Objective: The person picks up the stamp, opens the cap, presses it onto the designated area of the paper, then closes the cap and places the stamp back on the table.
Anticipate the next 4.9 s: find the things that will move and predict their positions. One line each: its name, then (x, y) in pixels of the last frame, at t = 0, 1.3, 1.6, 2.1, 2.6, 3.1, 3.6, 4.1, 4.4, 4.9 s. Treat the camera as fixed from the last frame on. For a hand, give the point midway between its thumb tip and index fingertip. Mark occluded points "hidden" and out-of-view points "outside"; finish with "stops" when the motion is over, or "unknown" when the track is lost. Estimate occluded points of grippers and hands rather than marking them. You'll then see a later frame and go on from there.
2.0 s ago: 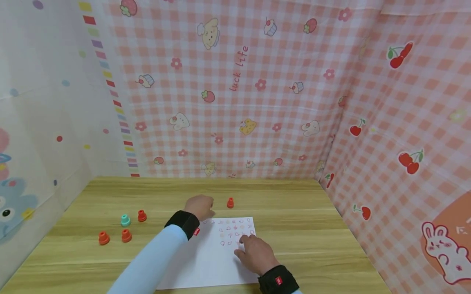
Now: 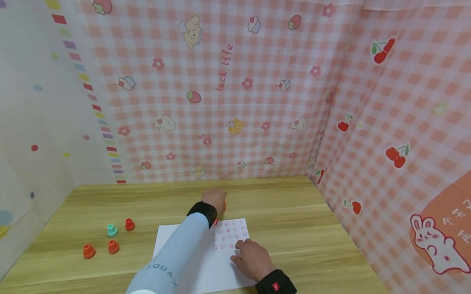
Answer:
small red stamp: (224, 206) hidden hidden (203, 211) (200, 213) (196, 217) (193, 225) (196, 233) (202, 239) (215, 244)
small red stamp cap: hidden hidden hidden hidden (203, 215) (200, 218) (198, 225) (202, 233) (208, 238) (221, 243)
left hand: (223, 200) (214, 202) (210, 202) (204, 209) (201, 211) (198, 216) (196, 223) (198, 232) (204, 237) (215, 243)
right hand: (233, 249) (232, 247) (230, 245) (229, 244) (229, 243) (229, 243) (228, 242) (227, 240) (226, 238) (224, 235)

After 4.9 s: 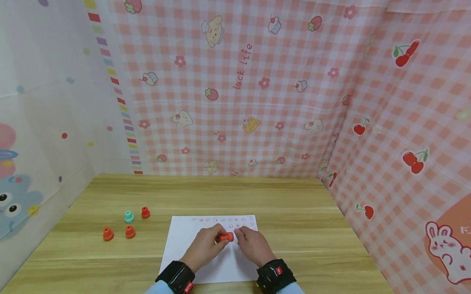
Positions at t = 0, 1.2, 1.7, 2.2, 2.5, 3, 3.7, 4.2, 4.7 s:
small red stamp: (227, 237) (228, 236) (229, 233) (221, 228) (215, 224) (202, 218) (188, 211) stops
left hand: (226, 236) (231, 233) (230, 231) (223, 225) (217, 222) (206, 216) (192, 210) (190, 210) (190, 212)

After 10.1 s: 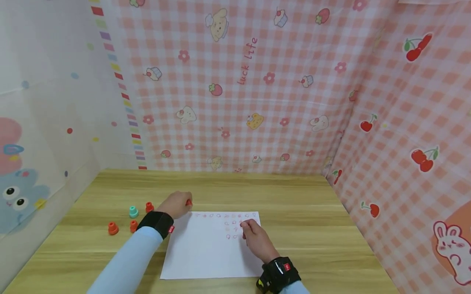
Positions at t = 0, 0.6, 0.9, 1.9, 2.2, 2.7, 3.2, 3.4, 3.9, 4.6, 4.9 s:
small red stamp: (189, 203) (192, 205) (206, 209) (231, 226) (232, 226) (234, 226) (233, 226) (232, 226) (231, 221) (218, 217) (206, 214)
small red stamp cap: (241, 225) (241, 223) (242, 223) (239, 226) (238, 227) (239, 226) (238, 226) (237, 226) (237, 222) (224, 218) (211, 216)
left hand: (192, 203) (196, 203) (210, 208) (232, 225) (234, 225) (236, 224) (236, 225) (235, 224) (231, 220) (220, 216) (208, 213)

